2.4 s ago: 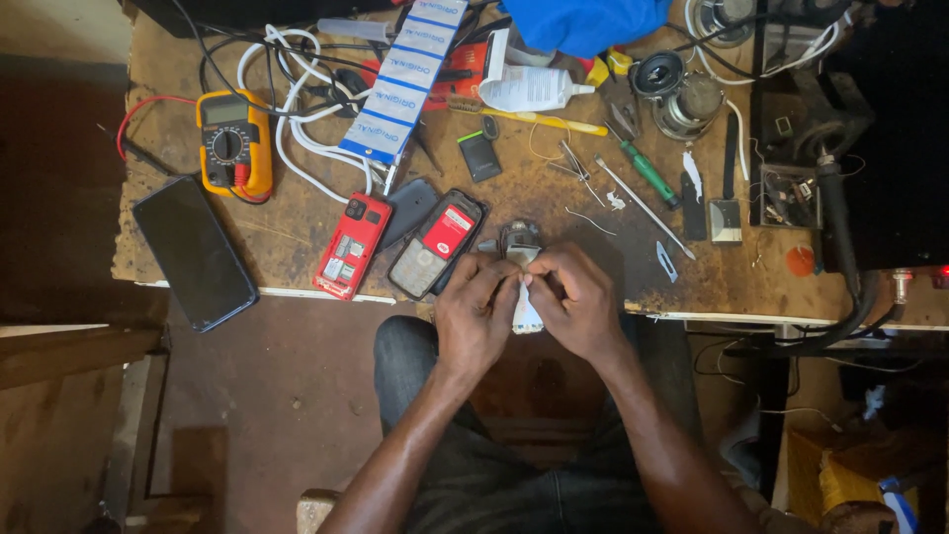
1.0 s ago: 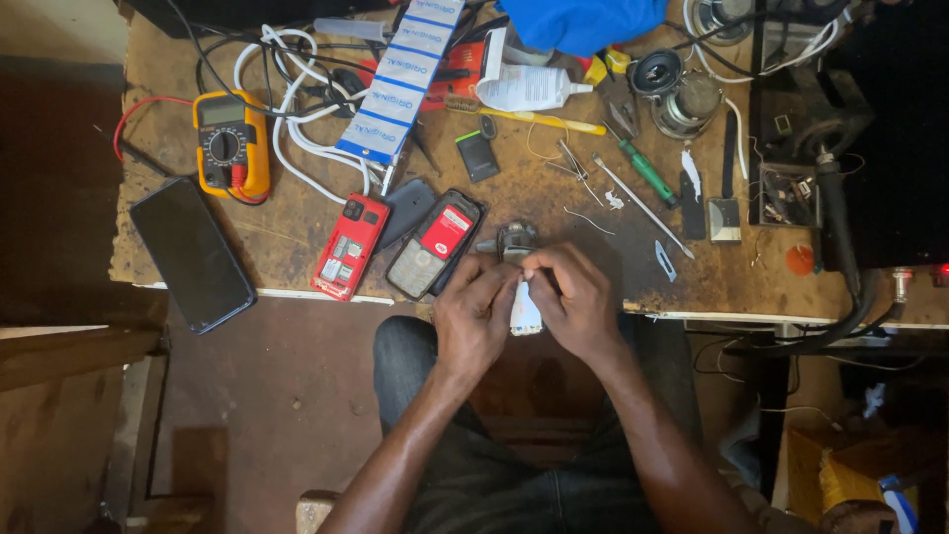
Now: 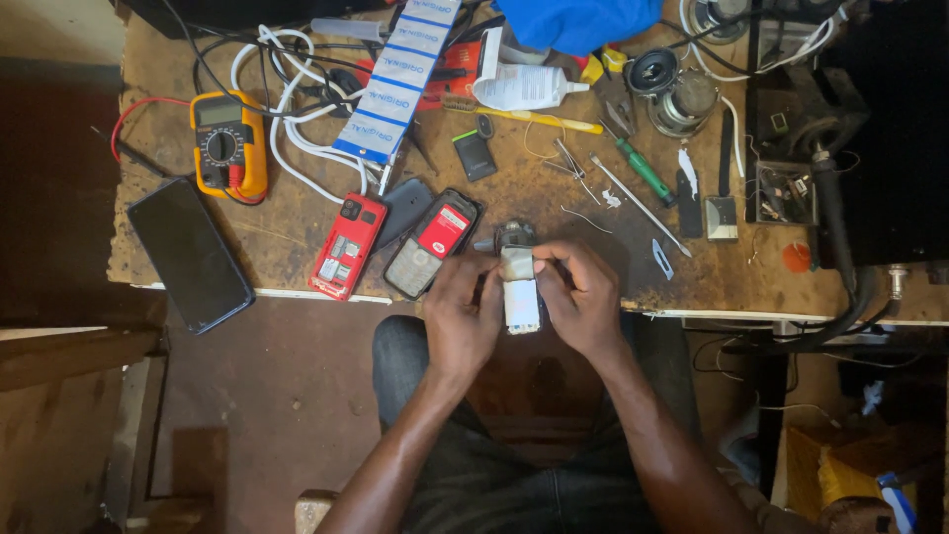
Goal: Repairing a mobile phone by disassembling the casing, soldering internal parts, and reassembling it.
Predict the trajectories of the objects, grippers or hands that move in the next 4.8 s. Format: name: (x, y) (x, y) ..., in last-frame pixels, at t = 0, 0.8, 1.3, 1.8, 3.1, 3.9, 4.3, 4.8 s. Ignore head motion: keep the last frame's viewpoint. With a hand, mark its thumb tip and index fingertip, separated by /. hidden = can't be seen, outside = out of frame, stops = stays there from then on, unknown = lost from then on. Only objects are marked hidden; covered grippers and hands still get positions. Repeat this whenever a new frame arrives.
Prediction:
disassembled phone with white keypad board: (519, 277) (526, 279) (541, 307) (544, 323) (532, 317) (530, 315) (530, 316) (541, 312)
small oval phone speaker: hidden (557, 255) (557, 255) (557, 255) (532, 218) (482, 162) (472, 155) (472, 155)
left hand: (497, 268)/(501, 262) (498, 271)/(504, 267) (512, 294)/(512, 294) (515, 295)/(523, 298) (513, 292)/(518, 294) (510, 291)/(514, 293) (512, 292)/(515, 294) (527, 283)/(530, 283)
right hand: (544, 257)/(536, 251) (541, 331)/(542, 313) (524, 354)/(537, 342) (523, 371)/(527, 361) (540, 224)/(534, 204) (484, 172)/(478, 146) (515, 180)/(514, 165) (616, 319)/(613, 307)

